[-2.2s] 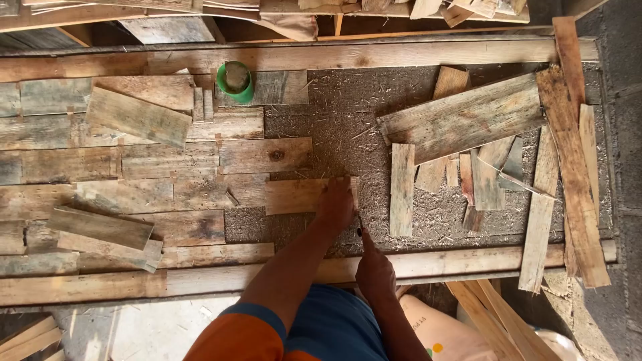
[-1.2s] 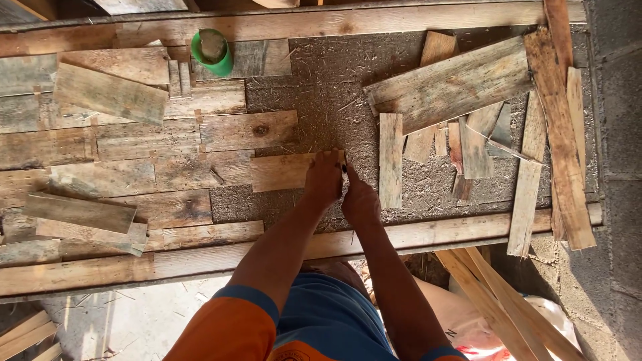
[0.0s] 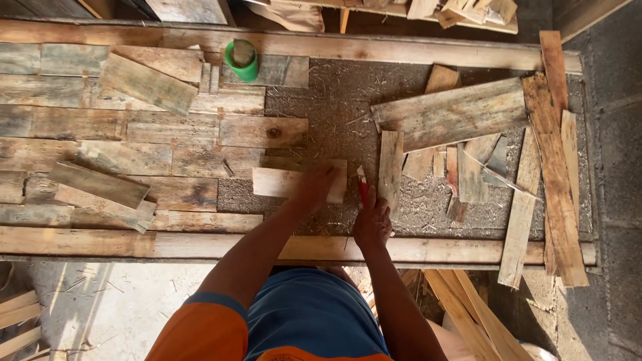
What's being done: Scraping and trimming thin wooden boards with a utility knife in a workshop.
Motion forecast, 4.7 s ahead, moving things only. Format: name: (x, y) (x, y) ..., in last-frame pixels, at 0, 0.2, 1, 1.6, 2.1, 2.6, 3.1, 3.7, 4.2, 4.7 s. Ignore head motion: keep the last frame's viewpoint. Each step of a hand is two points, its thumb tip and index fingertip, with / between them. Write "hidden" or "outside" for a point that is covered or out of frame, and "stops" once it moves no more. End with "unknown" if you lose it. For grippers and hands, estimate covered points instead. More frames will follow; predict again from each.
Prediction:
red utility knife: (363, 189) (358, 187) (365, 204) (368, 196) (408, 188) (383, 186) (354, 187) (384, 204) stops
light brown rectangular board: (299, 185) (301, 197) (296, 211) (300, 210) (300, 210) (300, 210) (300, 210) (294, 209) (296, 207) (321, 197)
gray-green thin board: (296, 164) (296, 164) (322, 159) (145, 83) (157, 89) stops
narrow gray-streaked board: (390, 170) (390, 170) (390, 170) (390, 170) (398, 172) (373, 159) (301, 164) (283, 176) (292, 157) (268, 181)
left hand: (326, 182)/(338, 171) (328, 187)/(336, 169) (301, 164)/(304, 158) (150, 103)/(143, 109) (254, 199)/(251, 195) (276, 207)/(274, 197) (283, 189)/(286, 180) (238, 160)/(258, 163) (272, 155)/(273, 138) (257, 181)/(256, 171)
right hand: (365, 212)/(377, 185) (363, 217)/(369, 184) (336, 225)/(328, 197) (365, 206)/(382, 195) (402, 202)/(419, 197) (365, 196)/(388, 190) (351, 192)/(355, 190) (314, 220)/(319, 195) (315, 207)/(319, 196) (342, 188)/(340, 185)

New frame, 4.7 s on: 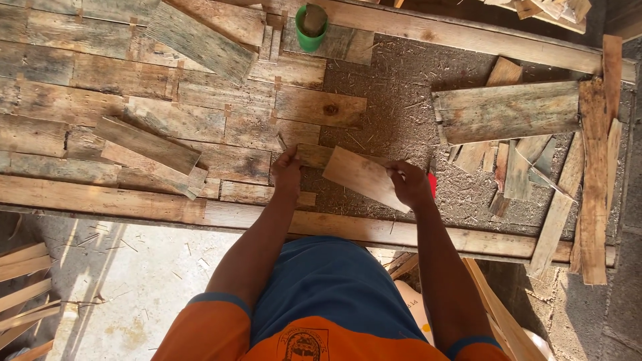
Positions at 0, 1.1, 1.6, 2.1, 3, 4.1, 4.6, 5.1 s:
light brown rectangular board: (367, 178) (344, 157) (344, 158) (345, 159) (346, 161) (348, 162) (346, 159) (343, 157)
left hand: (299, 155)/(298, 145) (305, 154)/(300, 146) (304, 155)/(301, 149) (301, 157)/(298, 150) (301, 158)/(291, 142) (310, 161)/(312, 160) (358, 191)/(376, 167) (362, 186)/(376, 166)
right hand: (390, 172)/(387, 169) (386, 178)/(401, 166) (377, 182)/(391, 167) (378, 181)/(391, 168) (380, 179)/(391, 170) (384, 180)/(391, 170) (384, 179)/(390, 171) (421, 181)/(436, 174)

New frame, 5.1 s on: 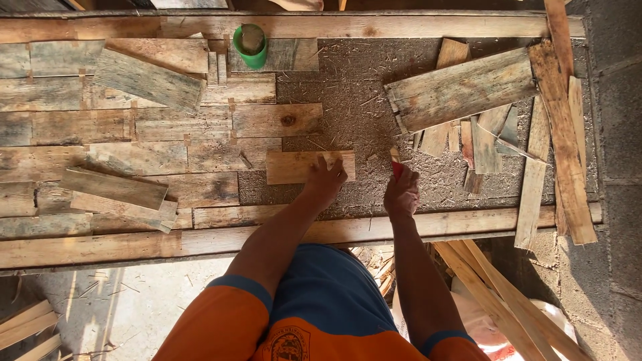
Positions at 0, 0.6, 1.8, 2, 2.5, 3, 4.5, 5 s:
red utility knife: (397, 168) (357, 167) (360, 191) (359, 170) (357, 164) (357, 165) (390, 191) (390, 191)
light brown rectangular board: (310, 166) (310, 166) (310, 166) (310, 168) (310, 165) (310, 165) (309, 171) (322, 176)
left hand: (334, 192)/(344, 169) (332, 191)/(347, 166) (332, 195)/(347, 166) (334, 194)/(348, 166) (334, 189)/(348, 165) (335, 191)/(350, 166) (271, 180)/(258, 165) (270, 182)/(266, 171)
right hand: (392, 176)/(405, 166) (360, 178)/(362, 161) (367, 203)/(362, 185) (365, 183)/(361, 170) (363, 177)/(360, 163) (365, 183)/(357, 164) (354, 173)/(362, 168) (371, 176)/(372, 174)

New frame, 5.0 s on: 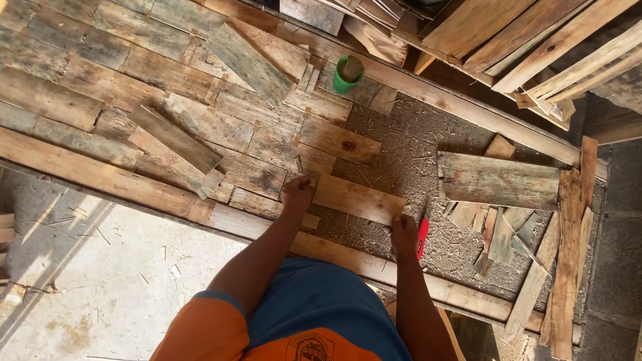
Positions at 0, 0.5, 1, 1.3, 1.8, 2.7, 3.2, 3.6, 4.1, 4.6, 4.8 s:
light brown rectangular board: (359, 200) (403, 196) (406, 191) (399, 184) (397, 179) (401, 177) (373, 158) stops
narrow gray-streaked board: (313, 178) (320, 168) (172, 139) (162, 145) (171, 151) stops
stack of thin boards: (258, 57) (258, 57) (258, 57) (258, 57) (258, 57) (262, 66) (288, 134) (307, 162) (283, 158) (270, 160) (263, 158)
left hand: (310, 186)/(309, 176) (280, 182)/(278, 178) (210, 174)/(205, 177) (192, 185)/(184, 195) (267, 103)/(264, 118) (275, 95)/(278, 89) (286, 144)/(289, 137) (318, 164)/(318, 168) (274, 151)/(307, 149) (258, 153)/(292, 150) (252, 156)/(287, 151)
right hand: (397, 217)/(397, 215) (419, 237)/(415, 228) (411, 228)/(414, 221) (399, 224)/(399, 228) (387, 230)/(398, 228) (389, 232)/(401, 231) (363, 186)/(373, 179) (321, 184)/(332, 167) (296, 182)/(318, 162) (304, 174)/(311, 168) (288, 182)/(302, 152)

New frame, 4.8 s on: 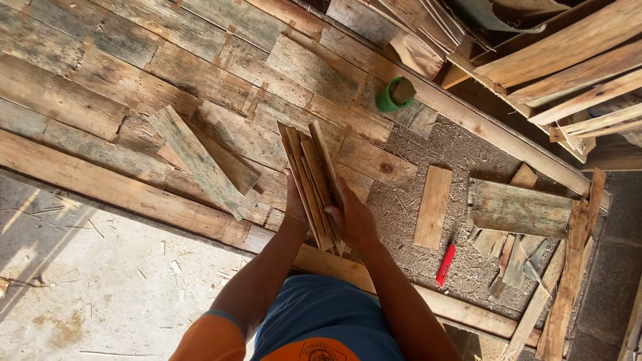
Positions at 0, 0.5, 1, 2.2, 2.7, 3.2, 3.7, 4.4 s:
stack of thin boards: (312, 186) (299, 186) (289, 185) (296, 181) (295, 181) (294, 182) (291, 181) (289, 175)
brown thin wooden slats: hidden (329, 170) (328, 81) (332, 57) stops
left hand: (283, 169)/(317, 164) (274, 172)/(304, 168) (261, 172)/(298, 163) (270, 167)/(301, 165) (270, 168)/(301, 167) stops
right hand: (326, 206)/(343, 174) (350, 190)/(348, 181) (368, 92)/(368, 73) (323, 183)/(316, 160) (306, 194)/(312, 168) (307, 194)/(312, 167) (310, 194)/(310, 175) (306, 200)/(308, 177)

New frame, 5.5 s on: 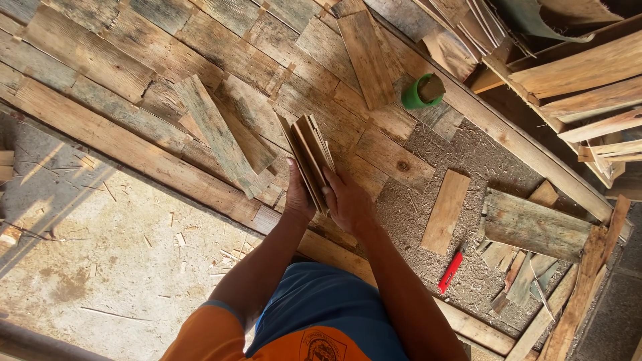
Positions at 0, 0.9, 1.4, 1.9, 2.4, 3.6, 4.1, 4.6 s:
stack of thin boards: (309, 162) (354, 149) (351, 173) (332, 101) (349, 49) (352, 62) stops
wide weathered boards: (537, 225) (537, 225) (537, 225) (537, 225) (537, 225) (565, 248) (488, 232) (426, 219)
left hand: (287, 161)/(320, 162) (343, 170)/(332, 146) (340, 180)/(338, 158) (333, 119)/(323, 109) (335, 78)/(310, 71) (349, 233)/(344, 225) (393, 237)/(389, 223) (344, 198)/(336, 194)
right hand: (326, 189)/(327, 167) (359, 176)/(359, 162) (346, 185)/(345, 168) (369, 197)/(391, 169) (411, 261)/(430, 252) (477, 245)/(478, 242) (396, 255)/(397, 241) (428, 258)/(453, 251)

